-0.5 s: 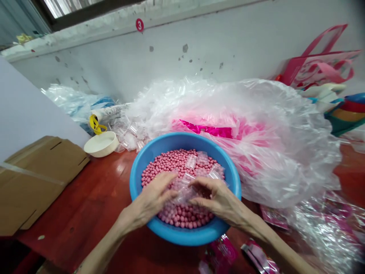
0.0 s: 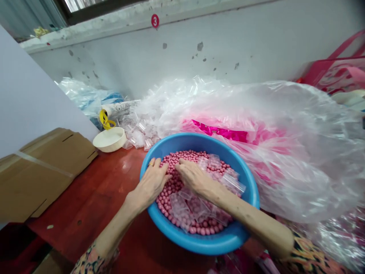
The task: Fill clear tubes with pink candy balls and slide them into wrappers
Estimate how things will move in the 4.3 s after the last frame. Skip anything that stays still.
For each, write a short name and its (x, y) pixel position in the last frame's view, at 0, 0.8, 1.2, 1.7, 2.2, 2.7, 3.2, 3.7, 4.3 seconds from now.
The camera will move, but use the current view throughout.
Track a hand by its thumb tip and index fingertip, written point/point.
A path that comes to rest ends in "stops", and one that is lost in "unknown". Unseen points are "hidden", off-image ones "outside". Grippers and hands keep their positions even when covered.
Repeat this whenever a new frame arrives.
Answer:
small clear plastic tube: (190, 184) (182, 167) (176, 159) (166, 161) stops
left hand: (175, 177)/(174, 179) (185, 199)/(190, 189) (184, 197)/(187, 187) (182, 196)/(184, 188) (166, 192)/(172, 176) (175, 191)/(174, 194) (179, 192)/(184, 185) (175, 210)/(186, 198) (179, 184)/(171, 177)
right hand: (180, 177)/(175, 171) (174, 169)/(176, 170) (169, 157)/(168, 156) (166, 158)/(169, 158) unknown

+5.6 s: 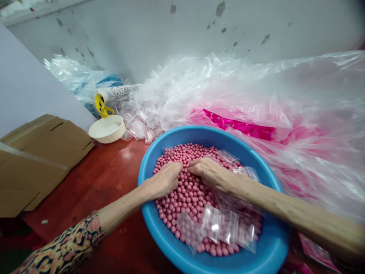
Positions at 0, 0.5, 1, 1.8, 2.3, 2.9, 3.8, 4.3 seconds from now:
small clear plastic tube: hidden (185, 167) (184, 165) hidden hidden hidden (177, 148) (177, 148)
small clear plastic tube: hidden (195, 160) (197, 157) (185, 146) (180, 141) hidden hidden hidden
small clear plastic tube: hidden hidden hidden hidden (207, 160) (207, 160) (200, 167) hidden
small clear plastic tube: (189, 229) (189, 229) (189, 229) (189, 229) (189, 229) (189, 229) (201, 230) hidden
left hand: (173, 178)/(179, 180) (186, 174)/(187, 166) (187, 170)/(182, 160) (164, 155)/(171, 154) (166, 155)/(171, 152) (166, 151)/(171, 151) (193, 239)/(205, 214) (179, 181)/(186, 187)
right hand: (194, 173)/(193, 181) (196, 166)/(198, 167) (194, 164)/(192, 160) (184, 178)/(181, 176) (177, 144)/(179, 143) (195, 145)/(202, 148) (202, 170)/(201, 167) (198, 178)/(197, 188)

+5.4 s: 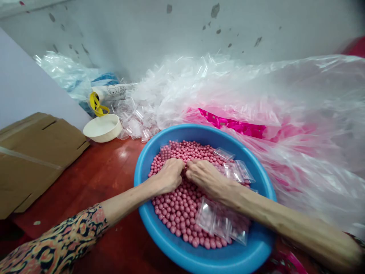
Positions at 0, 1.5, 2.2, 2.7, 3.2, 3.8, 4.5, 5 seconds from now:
small clear plastic tube: hidden (217, 187) hidden hidden hidden (181, 171) hidden hidden
left hand: (189, 173)/(186, 174) (155, 151)/(156, 153) (224, 196)/(225, 201) (186, 180)/(196, 182) (168, 187)/(180, 176) (180, 174)/(183, 172) (183, 176)/(190, 184) (186, 169)/(187, 165)
right hand: (195, 179)/(188, 182) (176, 145)/(176, 143) (221, 166)/(212, 166) unknown

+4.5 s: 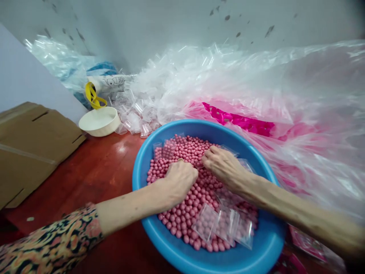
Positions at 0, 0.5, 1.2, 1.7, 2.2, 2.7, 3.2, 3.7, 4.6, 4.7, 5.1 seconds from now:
small clear plastic tube: hidden hidden hidden (197, 183) (190, 172) (169, 158) (167, 151) (169, 159) (166, 154) stops
small clear plastic tube: hidden hidden hidden (200, 159) (202, 157) (194, 147) (186, 147) (186, 148) (182, 148) stops
left hand: (185, 174)/(191, 183) (188, 167)/(189, 163) (179, 186)/(187, 182) (197, 184)/(194, 187) (196, 183)/(191, 178) (177, 168)/(172, 161) (172, 156)/(173, 149) (171, 164)/(173, 154) (157, 158)/(162, 160) (155, 159)/(161, 160) (155, 159)/(159, 163)
right hand: (211, 166)/(203, 169) (216, 165)/(204, 164) (217, 169)/(202, 160) (215, 169)/(202, 162) (207, 161)/(208, 167) (191, 152)/(196, 155) (184, 152)/(186, 149) (184, 152)/(186, 150) (181, 150)/(187, 153) (182, 152)/(187, 153) (180, 153)/(184, 155)

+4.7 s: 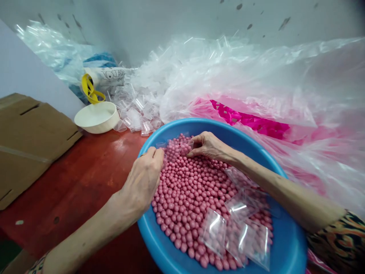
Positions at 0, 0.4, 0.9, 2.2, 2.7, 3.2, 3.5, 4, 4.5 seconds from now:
small clear plastic tube: (169, 155) (169, 155) (171, 156) (174, 154) (171, 156) (162, 162) (161, 163) (163, 163) (159, 164)
small clear plastic tube: (186, 148) (183, 148) (217, 156) (189, 145) (184, 146) (181, 141) (170, 146) (173, 145) (159, 147)
left hand: (157, 162)/(164, 162) (157, 161)/(161, 165) (157, 159)/(156, 156) (174, 154)/(169, 151) (165, 153)/(164, 152) (159, 163)/(158, 160) (158, 162)/(156, 162) stops
right hand: (186, 153)/(191, 155) (184, 154)/(188, 157) (221, 157)/(222, 163) (187, 151)/(199, 156) (182, 150)/(196, 155) (179, 142)/(179, 135) (173, 143)/(170, 142) (173, 146)/(173, 140) (160, 147)/(165, 145)

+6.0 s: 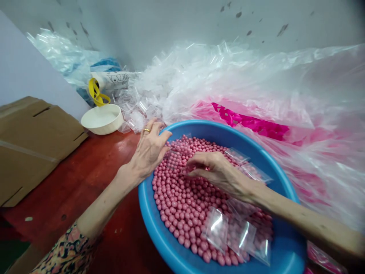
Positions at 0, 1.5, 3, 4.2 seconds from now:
small clear plastic tube: (173, 158) (170, 165) (176, 166) (174, 166)
left hand: (168, 146)/(172, 140) (167, 161)/(164, 163) (173, 170)/(170, 169) (171, 165)/(170, 165)
right hand: (188, 171)/(189, 176) (199, 155)/(198, 159) (181, 157)/(177, 161) (199, 168)/(198, 173)

